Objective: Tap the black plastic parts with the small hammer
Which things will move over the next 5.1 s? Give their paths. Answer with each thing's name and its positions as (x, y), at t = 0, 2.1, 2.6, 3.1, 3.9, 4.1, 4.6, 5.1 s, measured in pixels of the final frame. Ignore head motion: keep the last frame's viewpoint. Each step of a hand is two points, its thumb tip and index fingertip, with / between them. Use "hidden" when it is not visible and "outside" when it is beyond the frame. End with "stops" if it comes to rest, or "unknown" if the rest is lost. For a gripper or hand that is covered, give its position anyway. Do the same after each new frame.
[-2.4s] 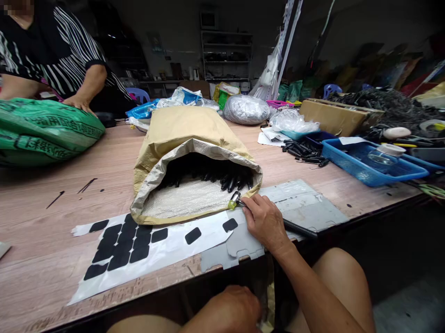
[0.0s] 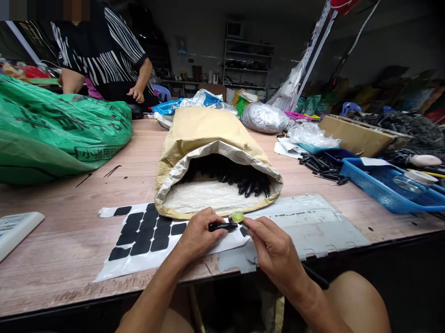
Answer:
small hammer with yellow tip and black handle: (237, 218) (255, 208) (254, 209) (255, 208) (255, 209) (255, 209) (254, 209) (246, 209)
black plastic part: hidden hidden hidden hidden (239, 181) (230, 201) (223, 226) (222, 226)
right hand: (255, 231)/(240, 218) (267, 218)/(261, 210) (268, 217)/(261, 209) (268, 217)/(261, 209) (267, 217)/(261, 210) (267, 217)/(261, 210) (267, 218)/(261, 210) (259, 220)/(250, 210)

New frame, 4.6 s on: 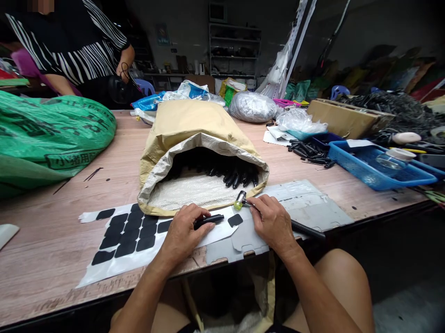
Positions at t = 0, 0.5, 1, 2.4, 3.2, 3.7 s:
small hammer with yellow tip and black handle: (241, 200) (229, 202) (211, 213) (239, 203) stops
left hand: (213, 222)/(211, 217) (211, 224)/(211, 220) (210, 223)/(211, 221) (207, 214)/(211, 215) (205, 211)/(199, 227) (204, 210)/(198, 226)
right hand: (254, 207)/(248, 200) (243, 211)/(233, 201) (228, 221)/(215, 212) (252, 211)/(245, 203) stops

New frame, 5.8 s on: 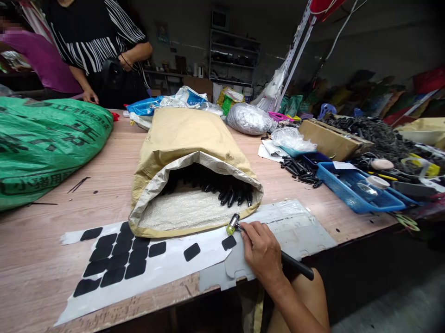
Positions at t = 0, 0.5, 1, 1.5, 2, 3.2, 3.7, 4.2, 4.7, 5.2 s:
small hammer with yellow tip and black handle: (234, 224) (234, 223) (233, 224) (233, 223) (234, 223) (206, 233) (214, 233) (237, 218) stops
right hand: (247, 232)/(241, 224) (246, 233)/(241, 225) (246, 233)/(241, 225) (246, 232)/(241, 224) (246, 233)/(241, 225) (222, 244)/(209, 232) (229, 242)/(217, 232) (249, 225)/(243, 218) stops

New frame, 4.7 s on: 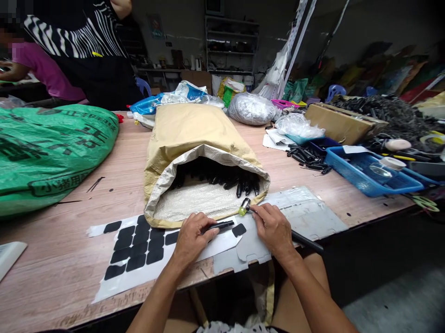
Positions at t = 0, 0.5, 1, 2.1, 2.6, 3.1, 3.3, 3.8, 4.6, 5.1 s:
small hammer with yellow tip and black handle: (245, 206) (245, 207) (245, 207) (245, 206) (245, 206) (222, 218) (216, 226) (234, 211) (248, 208) (247, 207)
black plastic part: hidden hidden hidden (221, 205) (215, 228) (214, 229) (210, 231) (215, 228) (218, 227) hidden
left hand: (218, 228)/(218, 226) (235, 306)/(236, 299) (249, 299)/(247, 284) (220, 209)/(217, 208) (216, 232)/(214, 227) (216, 232)/(215, 228) (215, 232)/(216, 229) (215, 232)/(215, 227) (213, 228)/(216, 231) (231, 289)/(235, 281)
right hand: (256, 213)/(251, 207) (256, 214)/(252, 207) (256, 213)/(251, 206) (257, 213)/(251, 206) (259, 213)/(252, 206) (236, 232)/(224, 220) (235, 234)/(219, 223) (249, 224)/(238, 212) (260, 216)/(254, 207) (260, 216)/(254, 208)

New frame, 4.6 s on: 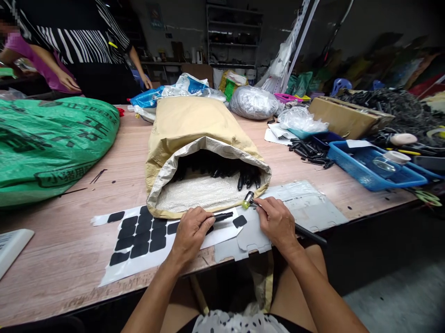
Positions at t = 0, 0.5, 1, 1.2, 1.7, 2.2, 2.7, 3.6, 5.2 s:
small hammer with yellow tip and black handle: (248, 200) (248, 199) (248, 199) (249, 199) (249, 199) (248, 200) (226, 214) (239, 201) (247, 199)
black plastic part: hidden hidden hidden hidden (237, 183) (221, 217) (214, 219) (219, 217) hidden
left hand: (213, 219)/(217, 222) (231, 278)/(235, 271) unknown
right hand: (261, 208)/(254, 200) (261, 208)/(255, 200) (261, 208)/(255, 200) (261, 207)/(255, 199) (260, 207)/(255, 200) (261, 207)/(255, 200) (242, 221)/(231, 211) (253, 211)/(244, 201) (260, 207)/(253, 200)

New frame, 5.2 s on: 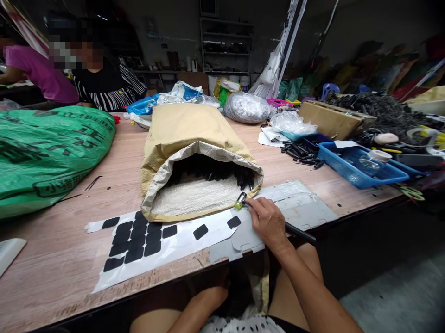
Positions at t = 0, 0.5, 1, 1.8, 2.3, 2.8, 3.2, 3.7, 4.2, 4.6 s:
small hammer with yellow tip and black handle: (241, 200) (241, 200) (241, 200) (242, 198) (218, 216) (232, 211) (244, 208) stops
black plastic part: hidden hidden (211, 179) (215, 221) (212, 222) (214, 220) (219, 224) (223, 232) (225, 230) (215, 226)
right hand: (253, 207)/(247, 201) (253, 207)/(247, 200) (252, 207)/(247, 200) (254, 206)/(247, 198) (232, 223)/(222, 215) (242, 220)/(235, 213) (258, 216)/(251, 209) stops

